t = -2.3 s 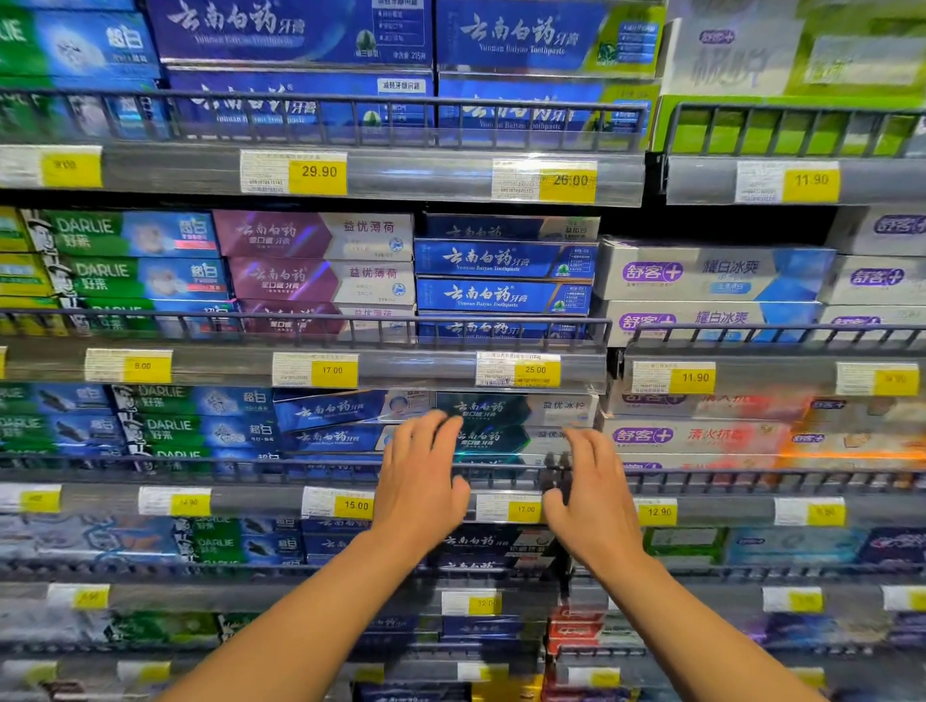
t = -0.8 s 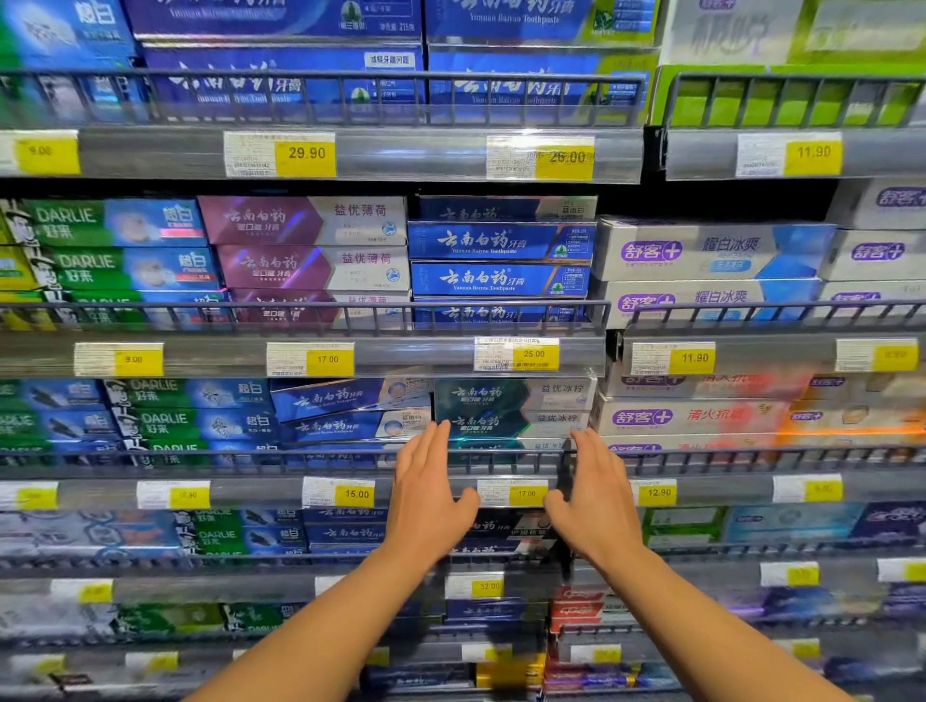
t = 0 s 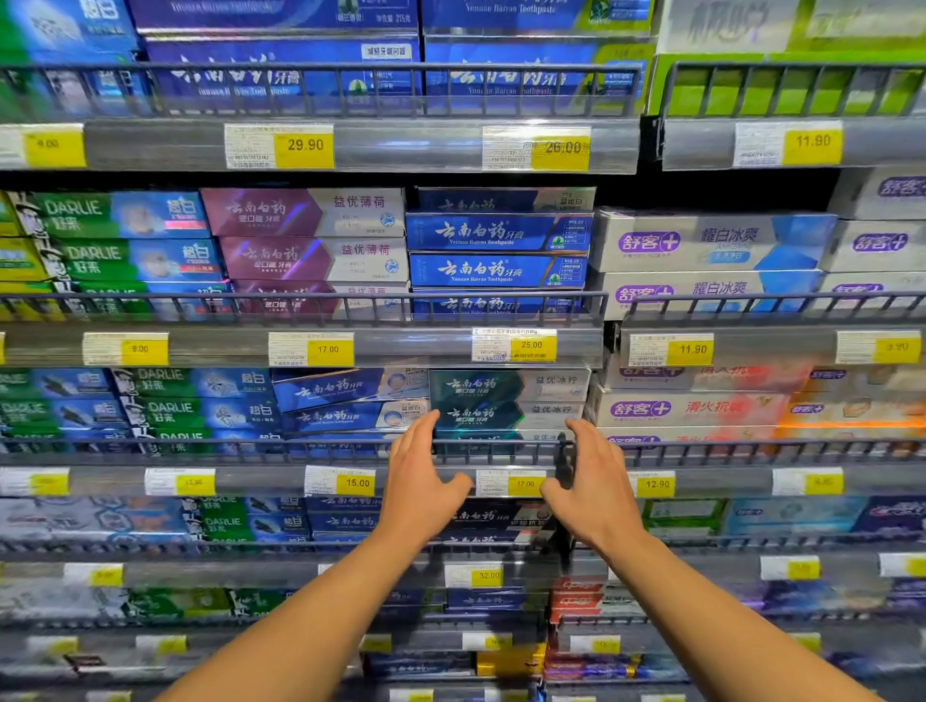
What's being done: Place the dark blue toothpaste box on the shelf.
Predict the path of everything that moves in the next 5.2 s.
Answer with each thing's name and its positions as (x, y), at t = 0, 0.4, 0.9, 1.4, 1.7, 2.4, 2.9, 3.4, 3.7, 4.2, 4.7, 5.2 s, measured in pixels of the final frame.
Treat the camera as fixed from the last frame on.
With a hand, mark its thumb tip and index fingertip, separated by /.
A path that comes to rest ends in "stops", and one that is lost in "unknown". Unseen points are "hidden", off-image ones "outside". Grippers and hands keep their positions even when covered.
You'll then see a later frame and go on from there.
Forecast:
left hand: (464, 469)/(435, 405) (462, 466)/(431, 404) (462, 464)/(434, 406) (405, 451)/(379, 408) (324, 438)/(290, 383) (278, 404)/(276, 373) (270, 395)/(262, 375) (283, 393)/(271, 386) (280, 396)/(266, 383) (277, 390)/(270, 380) (281, 406)/(270, 377) (286, 416)/(271, 376)
right hand: (544, 477)/(568, 418) (550, 469)/(572, 417) (552, 471)/(571, 418) (508, 478)/(519, 425) (416, 465)/(423, 409) (362, 459)/(372, 418) (385, 429)/(413, 383) (381, 439)/(399, 390) (384, 439)/(400, 393) (387, 445)/(416, 391) (380, 442)/(415, 384) (391, 442)/(426, 391)

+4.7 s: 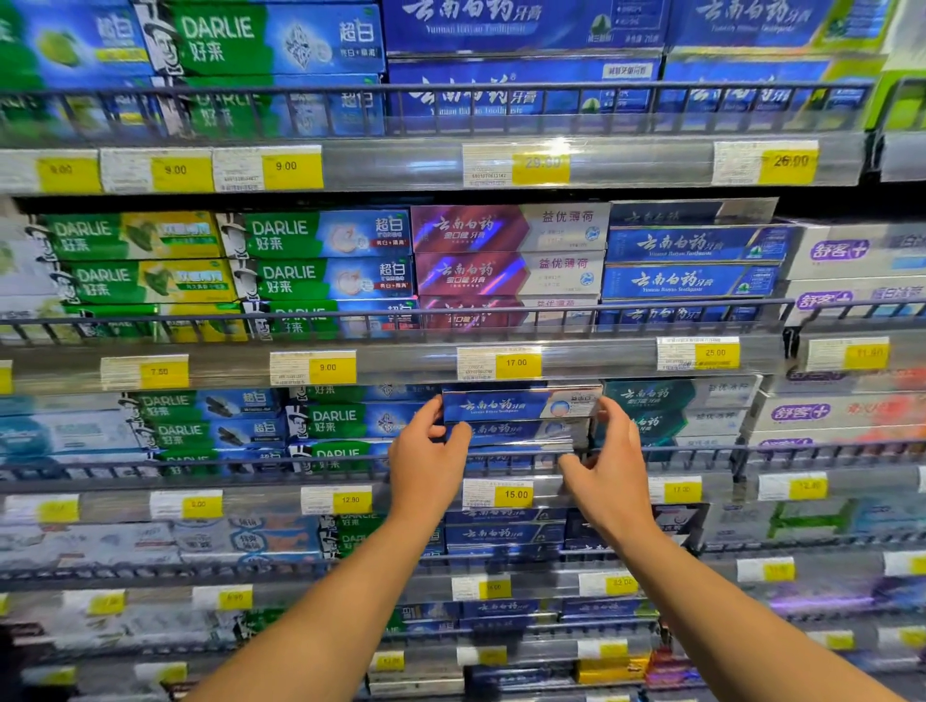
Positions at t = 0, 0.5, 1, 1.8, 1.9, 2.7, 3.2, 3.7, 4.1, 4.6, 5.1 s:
left hand: (462, 421)/(436, 392) (467, 430)/(439, 390) (470, 426)/(438, 386) (470, 444)/(461, 427) (468, 447)/(459, 429) (469, 431)/(438, 393) (460, 434)/(429, 396) (342, 451)/(314, 397) (338, 445)/(323, 389) (341, 436)/(336, 390) (351, 415)/(336, 388)
right hand: (566, 454)/(594, 394) (576, 452)/(603, 401) (569, 447)/(596, 394) (549, 463)/(556, 422) (550, 464)/(556, 424) (554, 460)/(576, 400) (543, 472)/(550, 412) (403, 466)/(409, 405) (352, 458)/(376, 383) (377, 469)/(390, 409) (369, 434)/(386, 370)

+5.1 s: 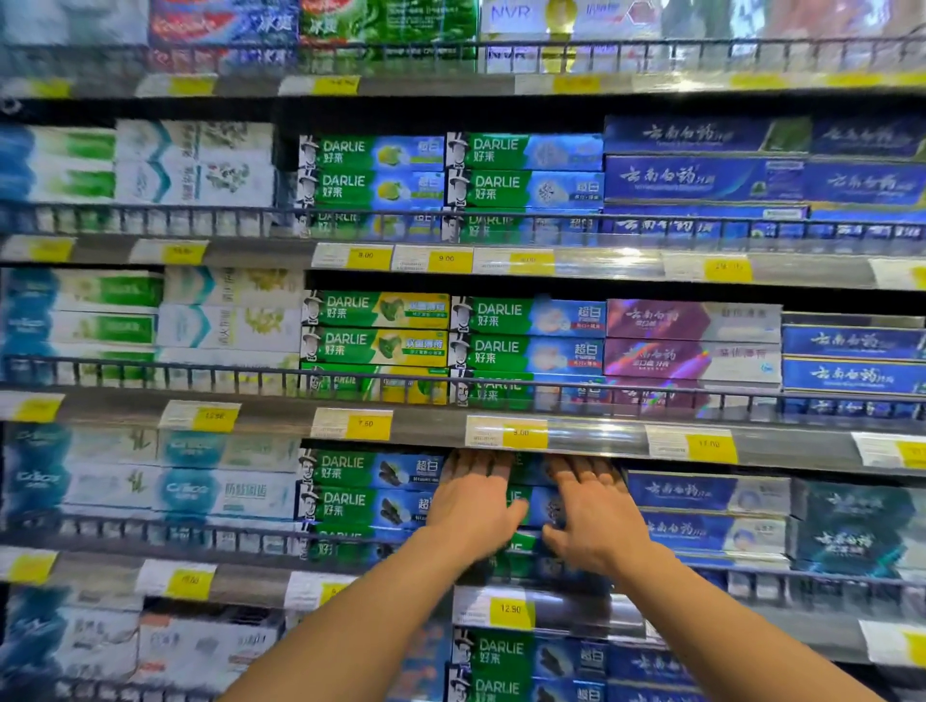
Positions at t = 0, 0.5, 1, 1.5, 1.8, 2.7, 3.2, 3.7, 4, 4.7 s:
left hand: (522, 498)/(495, 475) (520, 500)/(504, 480) (500, 505)/(507, 481) (499, 532)/(500, 483) (497, 536)/(496, 493) (418, 544)/(415, 500) (336, 541)/(325, 472) (338, 519)/(323, 458) (333, 514)/(314, 457) (327, 505)/(310, 454)
right hand: (538, 522)/(551, 458) (556, 536)/(557, 498) (561, 529)/(555, 509) (574, 562)/(561, 510) (576, 575)/(569, 532) (487, 571)/(484, 520) (403, 565)/(440, 484) (400, 518)/(445, 460) (408, 513)/(452, 464) (418, 507)/(457, 470)

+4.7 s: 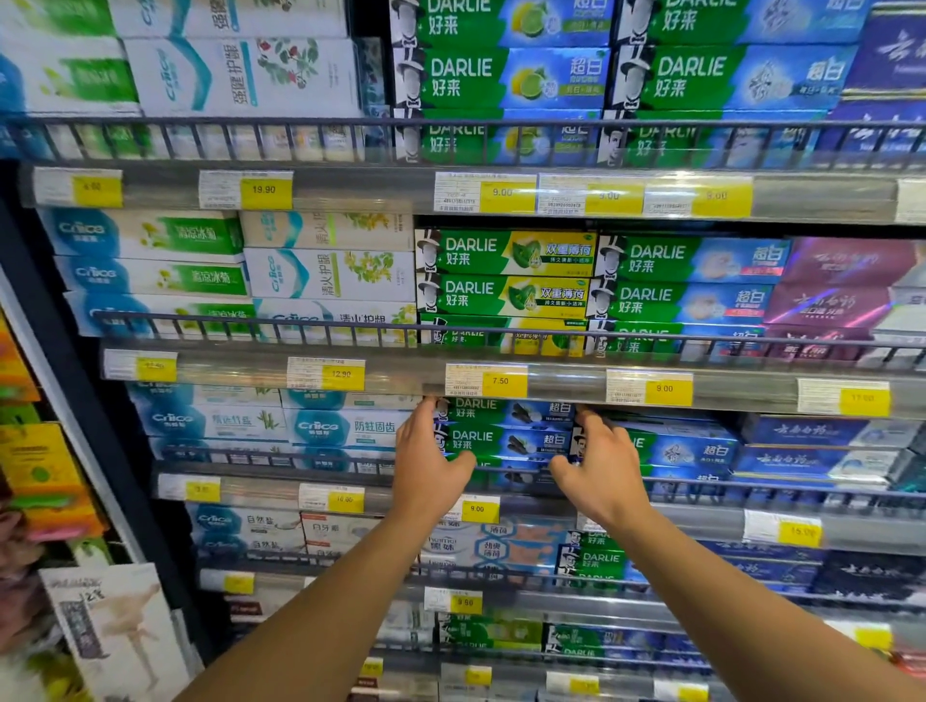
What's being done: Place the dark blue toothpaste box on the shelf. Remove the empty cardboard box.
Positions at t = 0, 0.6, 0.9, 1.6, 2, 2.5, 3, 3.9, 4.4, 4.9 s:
left hand: (468, 453)/(436, 400) (468, 452)/(438, 401) (465, 454)/(441, 406) (494, 480)/(467, 430) (704, 684)/(615, 575) outside outside outside outside outside
right hand: (554, 452)/(580, 409) (555, 457)/(580, 411) (553, 459)/(579, 410) (585, 503)/(603, 444) outside/(806, 610) outside outside outside outside outside

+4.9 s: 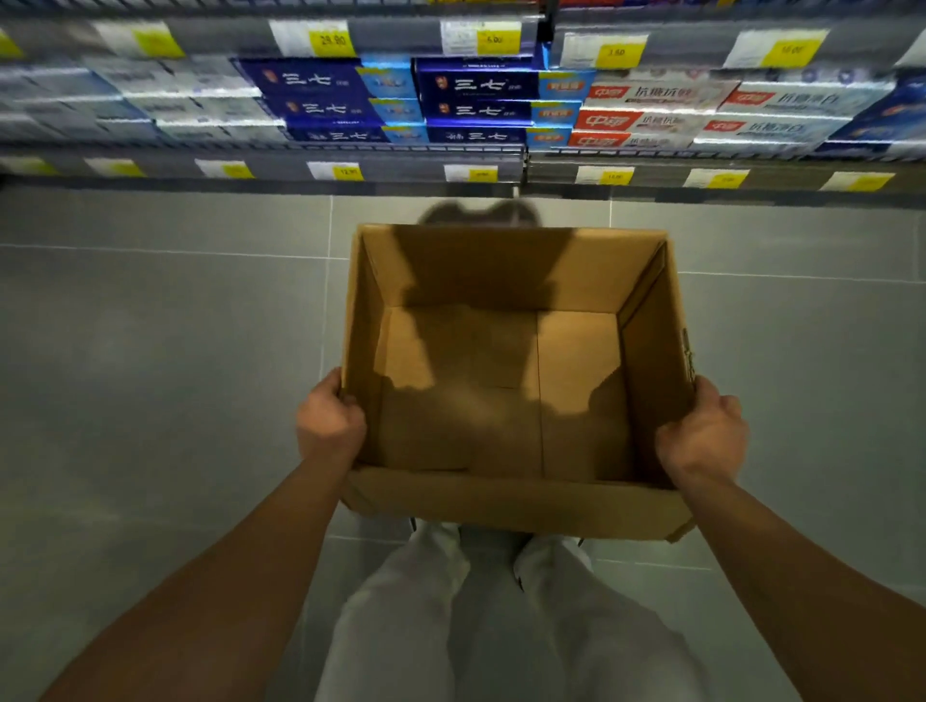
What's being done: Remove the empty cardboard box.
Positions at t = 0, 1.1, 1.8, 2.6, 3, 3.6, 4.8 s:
empty cardboard box: (514, 379) outside outside outside outside outside outside

